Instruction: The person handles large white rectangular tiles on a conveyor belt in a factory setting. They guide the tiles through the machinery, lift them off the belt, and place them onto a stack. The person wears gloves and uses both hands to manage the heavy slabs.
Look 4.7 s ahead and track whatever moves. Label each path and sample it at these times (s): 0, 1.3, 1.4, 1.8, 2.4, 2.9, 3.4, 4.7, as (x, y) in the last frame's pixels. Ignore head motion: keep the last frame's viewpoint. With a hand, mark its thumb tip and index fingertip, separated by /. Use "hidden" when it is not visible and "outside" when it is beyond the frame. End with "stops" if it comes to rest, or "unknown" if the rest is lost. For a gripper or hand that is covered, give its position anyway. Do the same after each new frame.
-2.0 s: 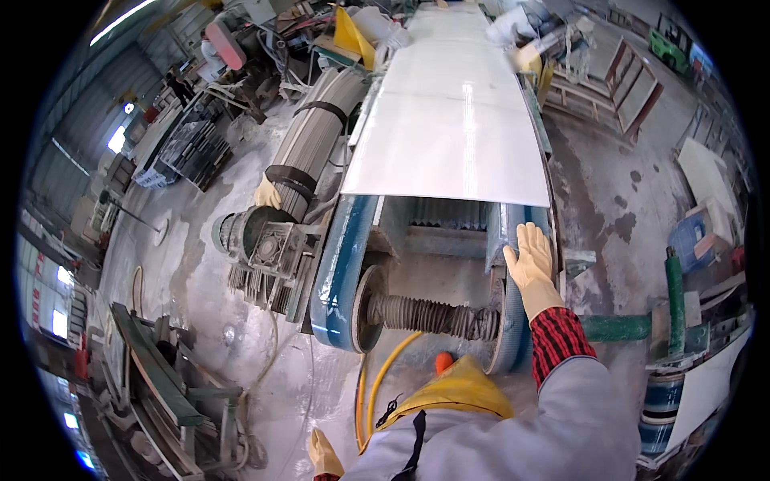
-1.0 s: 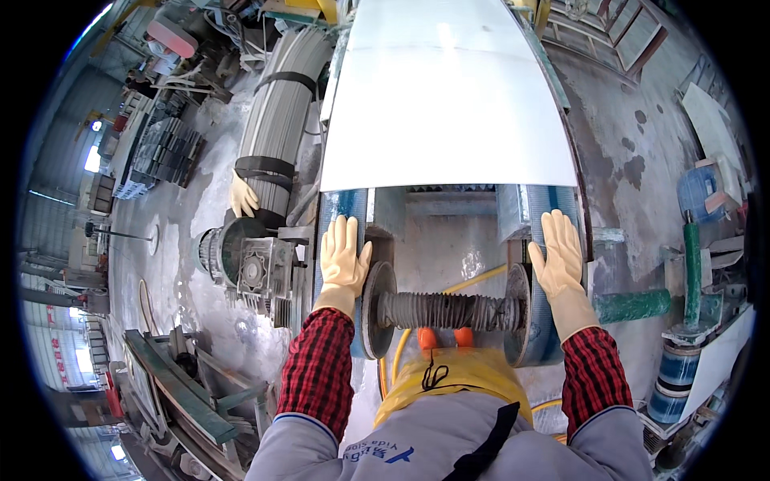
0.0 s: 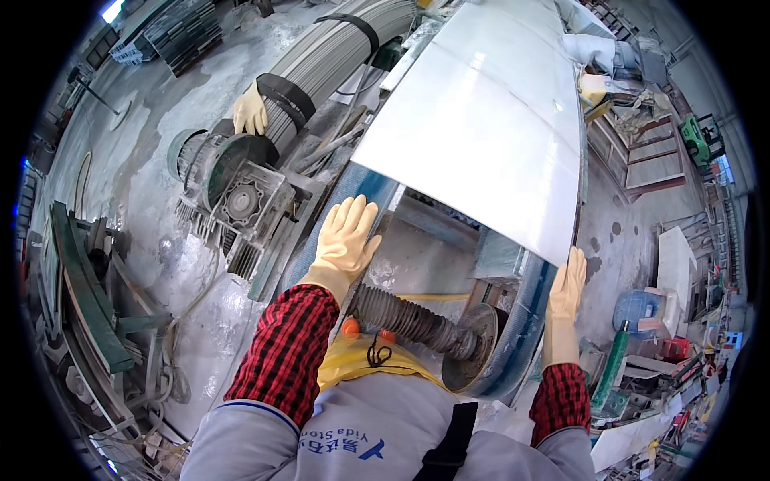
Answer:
left hand: (375, 239)/(374, 204) (374, 176)/(373, 144) (384, 167)/(385, 139) (389, 183)/(389, 161) (382, 220)/(385, 196) (362, 258)/(366, 234) (367, 256)/(370, 227) (359, 250)/(362, 216)
right hand: (563, 265)/(574, 248) (521, 266)/(543, 250) (522, 268)/(542, 253) (522, 274)/(540, 260) (519, 272)/(536, 261) (498, 308)/(514, 294) (500, 340)/(511, 329) (509, 302)/(522, 294)

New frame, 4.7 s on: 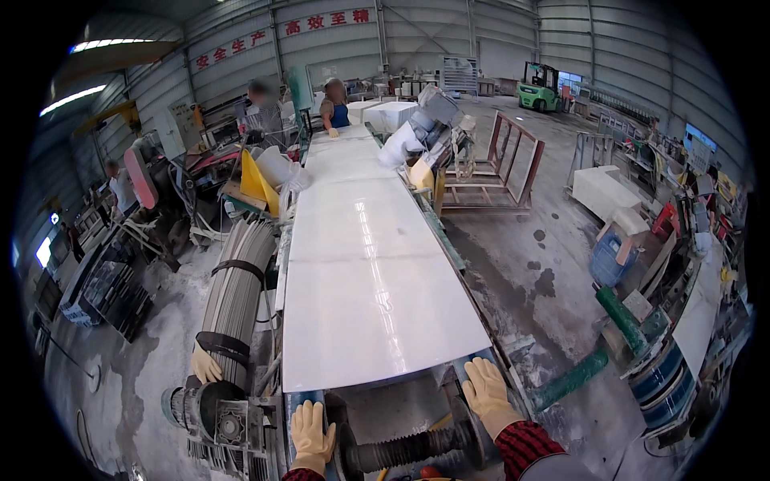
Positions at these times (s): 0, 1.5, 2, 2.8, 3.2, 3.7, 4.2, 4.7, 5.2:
left hand: (334, 428)/(318, 404) (332, 431)/(321, 413) (333, 434)/(322, 414) (333, 436)/(323, 419) (335, 437)/(326, 421) (339, 436)/(328, 421) (339, 438)/(326, 423) stops
right hand: (467, 383)/(470, 370) (474, 386)/(473, 374) (475, 388)/(474, 377) (479, 391)/(475, 381) (481, 394)/(479, 383) (480, 397)/(479, 379) stops

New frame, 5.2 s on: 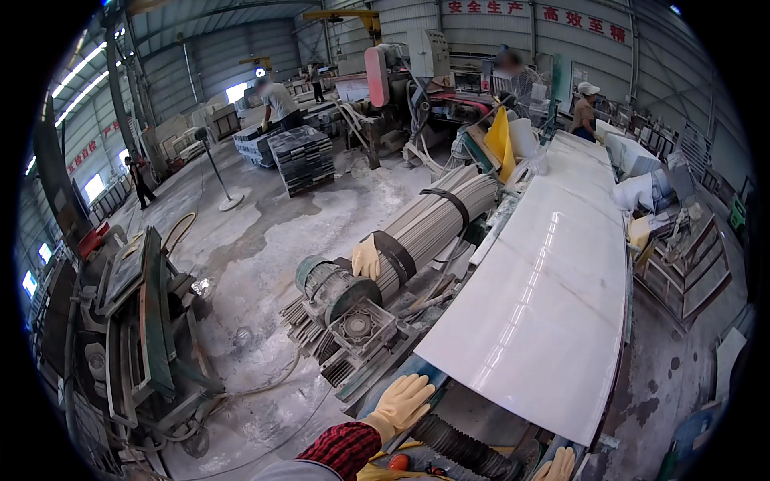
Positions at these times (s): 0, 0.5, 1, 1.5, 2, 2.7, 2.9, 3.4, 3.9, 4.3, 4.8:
white rectangular stone tile: (529, 345) (529, 345) (529, 345) (529, 345) (528, 346) (524, 354) (525, 354) (525, 354) (527, 351) (522, 352) (502, 357)
left hand: (427, 405)/(433, 387) (425, 408)/(431, 389) (422, 410)/(428, 391) (420, 411)/(427, 392) (438, 380)/(446, 363) (430, 384)/(439, 365) (431, 384)/(440, 365) (428, 386)/(437, 368) (428, 384)/(435, 371) (431, 376)/(437, 356) (420, 365)/(418, 342)
right hand: (550, 462)/(563, 447) (549, 464)/(562, 450) (547, 466)/(559, 452) (547, 465)/(562, 451) (565, 443)/(576, 432) (565, 445)/(574, 435) (564, 447)/(574, 435) (563, 449)/(572, 439) (560, 449)/(567, 444) (558, 439)/(570, 432) (546, 419)/(566, 407)

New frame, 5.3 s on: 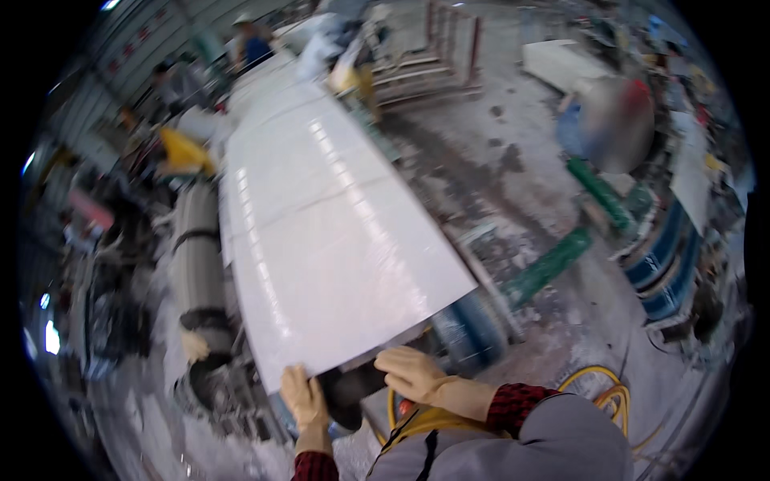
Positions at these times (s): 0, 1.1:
white rectangular stone tile: (345, 274) (390, 391)
left hand: (314, 383)/(299, 367) (351, 396)/(334, 373)
right hand: (388, 373)/(384, 362) (434, 423)/(436, 413)

